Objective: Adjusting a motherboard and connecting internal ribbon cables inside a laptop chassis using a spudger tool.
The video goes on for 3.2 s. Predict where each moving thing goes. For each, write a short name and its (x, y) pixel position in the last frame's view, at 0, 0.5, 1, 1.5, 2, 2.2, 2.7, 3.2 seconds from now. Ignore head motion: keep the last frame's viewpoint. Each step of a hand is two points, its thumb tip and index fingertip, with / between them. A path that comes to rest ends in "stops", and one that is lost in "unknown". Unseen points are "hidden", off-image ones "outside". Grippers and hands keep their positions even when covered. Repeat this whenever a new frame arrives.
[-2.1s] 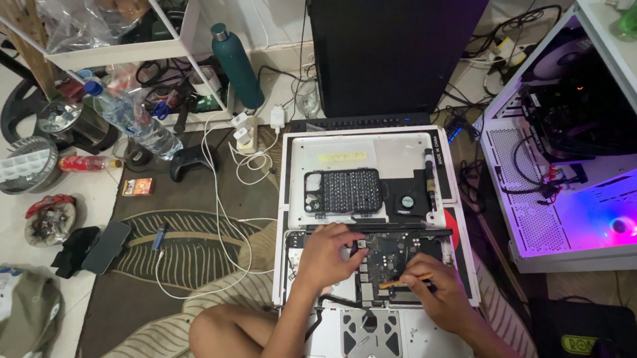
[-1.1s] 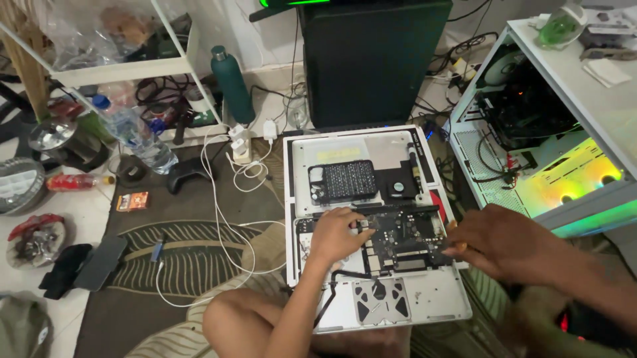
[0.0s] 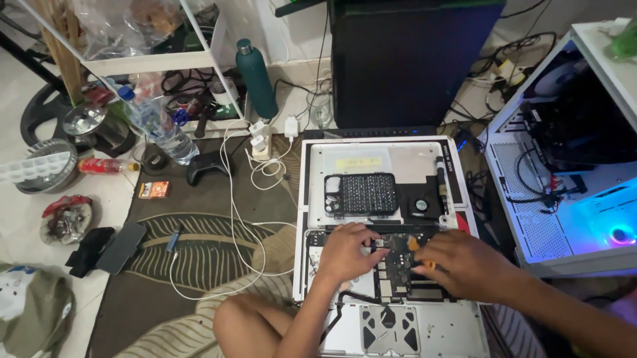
small orange-handled brush: (420, 253) (421, 265) (434, 281) (455, 299) (432, 262) (420, 254) (409, 252) (374, 250)
left hand: (384, 252)/(378, 241) (383, 251)/(378, 242) (382, 253)/(375, 243) (380, 250)/(374, 241) (387, 255)/(385, 228) (390, 259)/(387, 230) (382, 255)/(385, 238) (362, 256)/(370, 239)
right hand: (420, 271)/(421, 262) (424, 286)/(423, 276) (437, 313)/(434, 293) (459, 319)/(450, 295) (446, 283)/(436, 273) (434, 270)/(423, 262) (430, 257)/(415, 251) outside

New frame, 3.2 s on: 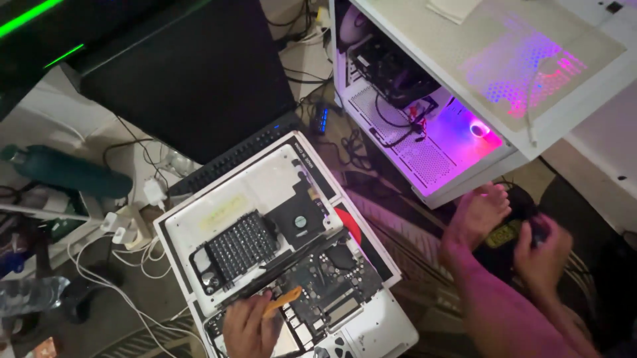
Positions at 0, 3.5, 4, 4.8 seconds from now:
left hand: (272, 315)/(269, 294) (271, 310)/(265, 299) (271, 311)/(264, 300) (271, 318)/(267, 308)

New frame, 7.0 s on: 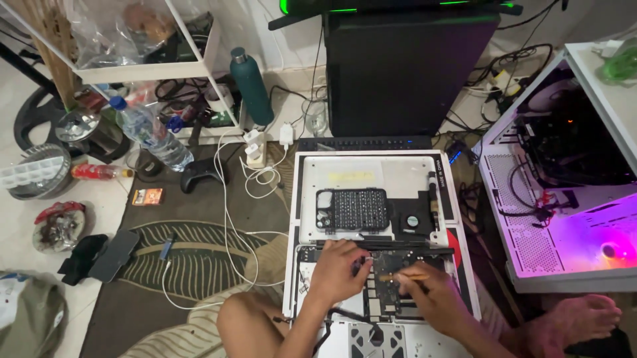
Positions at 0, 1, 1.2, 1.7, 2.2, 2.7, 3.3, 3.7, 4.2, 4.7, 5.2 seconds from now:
right hand: (403, 281)/(397, 278) (408, 299)/(398, 283) (406, 294)/(396, 283) (403, 293)/(393, 283) (401, 297)/(388, 288) (406, 298)/(396, 287) (407, 292)/(394, 282) (413, 291)/(402, 278) (418, 285)/(406, 276) stops

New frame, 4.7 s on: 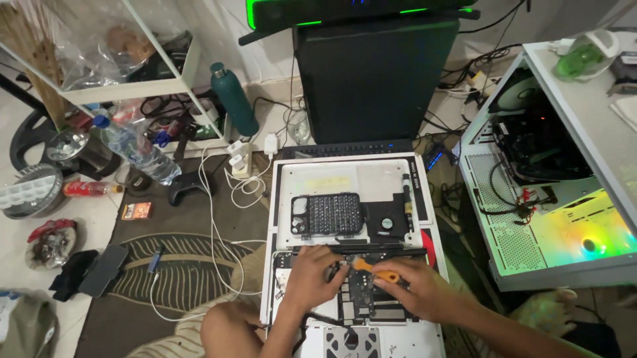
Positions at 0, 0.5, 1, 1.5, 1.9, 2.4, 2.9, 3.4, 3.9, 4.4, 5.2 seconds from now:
small orange-handled brush: (375, 271) (378, 274) (370, 278) (371, 284) (368, 282) (367, 285) (367, 286) (369, 278) (375, 277) (377, 279) (383, 285)
left hand: (344, 268)/(342, 263) (332, 271)/(329, 264) (331, 270)/(324, 269) stops
right hand: (379, 285)/(374, 274) (385, 286)/(374, 276) (383, 297)/(370, 285) (383, 304)/(371, 291) (382, 296)/(364, 284) (383, 291)/(368, 286) (383, 291)/(367, 289) (386, 288)/(368, 277) (389, 283)/(372, 280) (389, 281)/(374, 280) (391, 280)/(380, 279)

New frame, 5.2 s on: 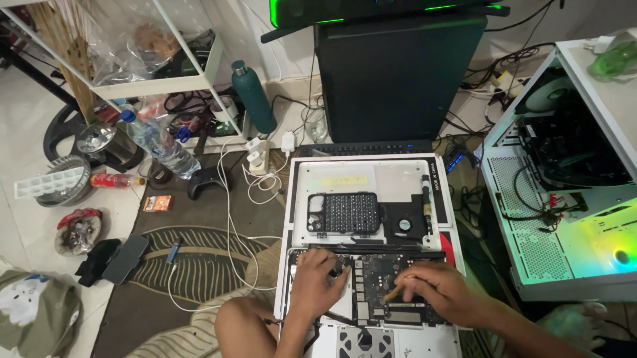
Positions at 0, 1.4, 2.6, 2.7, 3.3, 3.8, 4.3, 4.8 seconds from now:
small orange-handled brush: (400, 288) (402, 288) (442, 261) (444, 263) (446, 264) stops
right hand: (409, 283)/(397, 282) (411, 281)/(400, 283) (441, 268)/(436, 262) (443, 272)/(440, 264) (445, 274)/(442, 263) (445, 274)/(446, 266) (442, 272)/(448, 262) (443, 269)/(447, 264)

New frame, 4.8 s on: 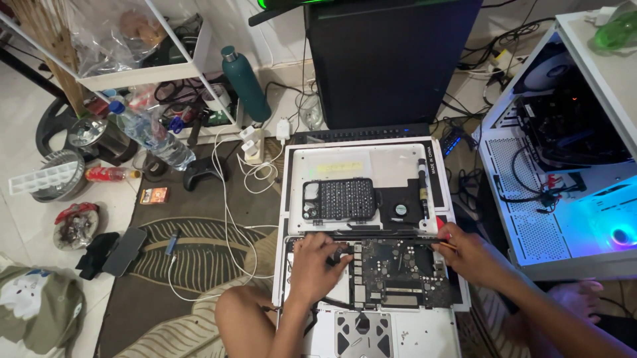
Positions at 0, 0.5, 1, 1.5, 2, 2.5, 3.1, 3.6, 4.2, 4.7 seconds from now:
small orange-handled brush: (445, 245) (443, 244) (442, 244) (442, 244) (436, 227) (389, 256) (380, 259) (377, 264) (377, 277) (379, 288)
left hand: (351, 259)/(346, 249) (350, 260)/(349, 253) (347, 275)/(342, 277) (354, 273)/(350, 270) (358, 251)/(354, 238) (354, 247)/(356, 247) stops
right hand: (438, 249)/(442, 245) (437, 251)/(441, 245) (436, 251)/(439, 245) (435, 250)/(439, 247) (436, 241)/(425, 236) (402, 271)/(391, 261) (389, 273)/(379, 265) (390, 271)/(377, 267) (396, 276)/(379, 275) (397, 284)/(381, 283)

